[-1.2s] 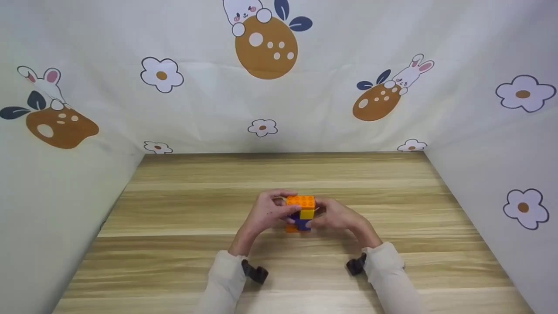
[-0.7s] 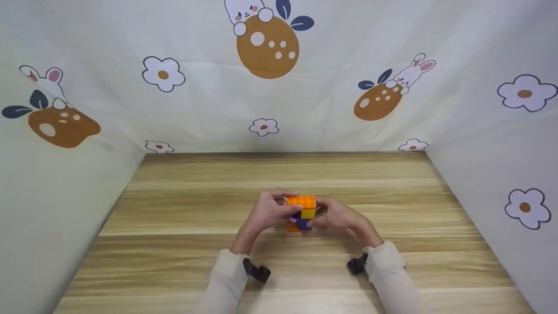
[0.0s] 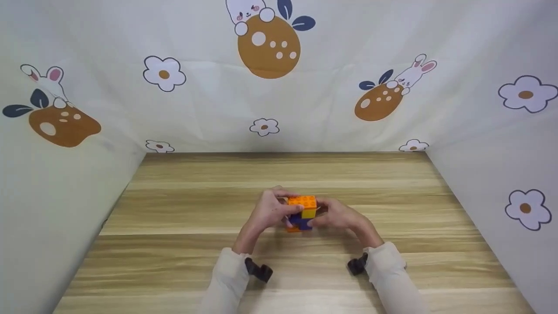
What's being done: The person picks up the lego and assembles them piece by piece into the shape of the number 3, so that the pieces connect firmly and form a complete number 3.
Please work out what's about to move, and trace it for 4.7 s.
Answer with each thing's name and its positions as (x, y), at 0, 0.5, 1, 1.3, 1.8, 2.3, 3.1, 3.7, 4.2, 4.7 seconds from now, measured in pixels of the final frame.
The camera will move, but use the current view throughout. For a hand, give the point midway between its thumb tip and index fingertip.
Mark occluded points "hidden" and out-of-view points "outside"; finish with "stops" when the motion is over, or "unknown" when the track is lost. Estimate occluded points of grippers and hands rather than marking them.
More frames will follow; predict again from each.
orange, yellow and blue lego assembly: (303, 214) (303, 214) (303, 214) (303, 214) (304, 212) (305, 200) (304, 186) (303, 187) (303, 190) (304, 196)
left hand: (299, 205) (299, 206) (299, 206) (298, 206) (299, 199) (293, 186) (286, 186) (287, 192) (290, 200) (291, 205)
right hand: (303, 218) (303, 219) (303, 218) (303, 218) (305, 220) (307, 208) (308, 191) (306, 192) (306, 198) (306, 205)

